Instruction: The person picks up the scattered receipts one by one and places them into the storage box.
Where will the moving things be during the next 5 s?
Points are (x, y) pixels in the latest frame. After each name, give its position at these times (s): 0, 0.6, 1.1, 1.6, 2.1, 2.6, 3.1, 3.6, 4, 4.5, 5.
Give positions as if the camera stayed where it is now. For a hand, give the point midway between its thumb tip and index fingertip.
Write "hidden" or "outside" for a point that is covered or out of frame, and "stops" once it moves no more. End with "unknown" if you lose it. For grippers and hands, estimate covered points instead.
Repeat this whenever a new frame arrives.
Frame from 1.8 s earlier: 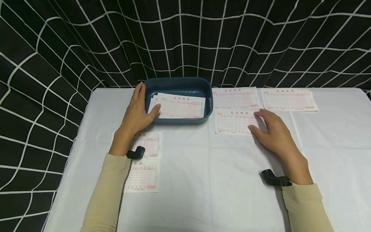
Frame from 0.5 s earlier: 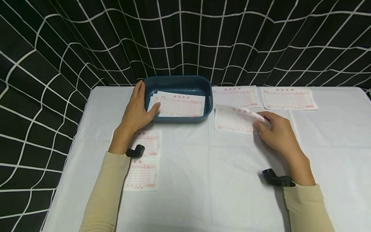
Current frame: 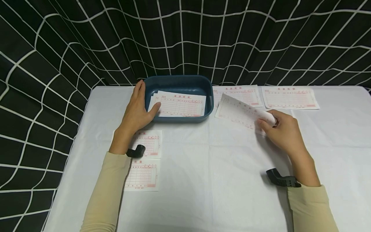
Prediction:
white receipt with red print: (243, 113) (238, 116) (237, 115) (240, 112) (241, 114) (250, 100) (217, 91) (191, 92) (175, 93) (170, 105) (170, 105)
right hand: (261, 120) (257, 120) (255, 119) (259, 117) (263, 114) (273, 107) (242, 94) (216, 89) (200, 89) (186, 80) (173, 103)

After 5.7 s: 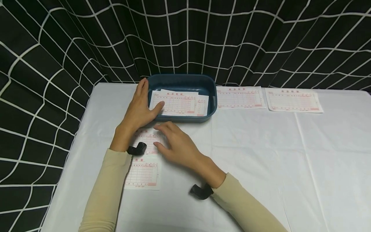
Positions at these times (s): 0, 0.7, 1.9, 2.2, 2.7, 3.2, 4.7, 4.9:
white receipt with red print: (146, 140) (146, 140) (151, 143) (152, 143) (161, 143) (180, 138) (187, 98) (186, 99)
right hand: (166, 134) (165, 137) (174, 137) (178, 138) (192, 136) (211, 131) (212, 93) (213, 92)

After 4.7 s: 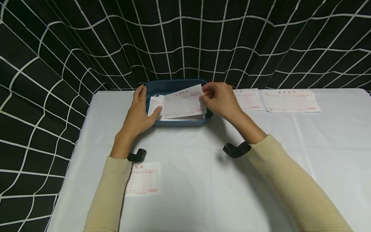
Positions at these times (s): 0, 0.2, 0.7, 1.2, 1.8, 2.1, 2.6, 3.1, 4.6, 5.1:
white receipt with red print: (184, 102) (183, 103) (182, 110) stops
white receipt with red print: (142, 179) (142, 179) (142, 179) (142, 179) (142, 179) (142, 179) (142, 179) (142, 179) (143, 184) (159, 181)
right hand: (208, 96) (209, 96) (211, 94) (194, 117) (169, 157) (164, 163) (161, 168) (162, 169) (170, 168) (188, 162)

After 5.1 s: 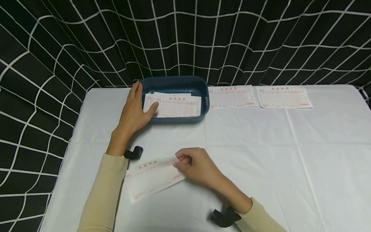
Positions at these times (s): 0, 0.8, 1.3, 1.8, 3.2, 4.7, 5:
white receipt with red print: (154, 177) (176, 145) (187, 105) (179, 90) (167, 104) stops
right hand: (184, 158) (206, 134) (217, 104) (207, 90) (192, 84) (281, 90) (287, 91)

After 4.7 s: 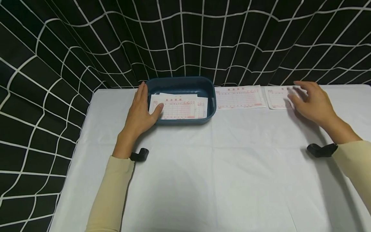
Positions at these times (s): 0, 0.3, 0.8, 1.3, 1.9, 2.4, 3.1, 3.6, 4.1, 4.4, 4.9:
white receipt with red print: (282, 98) (282, 98) (282, 98) (292, 97) (296, 98) (300, 101) (273, 90) (223, 92) (204, 95) (195, 99) (188, 104)
right hand: (290, 90) (297, 91) (304, 92) (307, 94) (313, 100) (322, 99) (293, 93) (247, 92) (228, 93) (219, 95) (213, 90)

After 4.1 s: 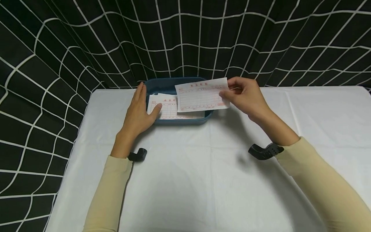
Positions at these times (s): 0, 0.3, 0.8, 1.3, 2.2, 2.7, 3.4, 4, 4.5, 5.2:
white receipt with red print: (202, 95) (193, 99) (187, 104) (177, 108) stops
right hand: (226, 94) (217, 95) (211, 90) (233, 88) (250, 97) stops

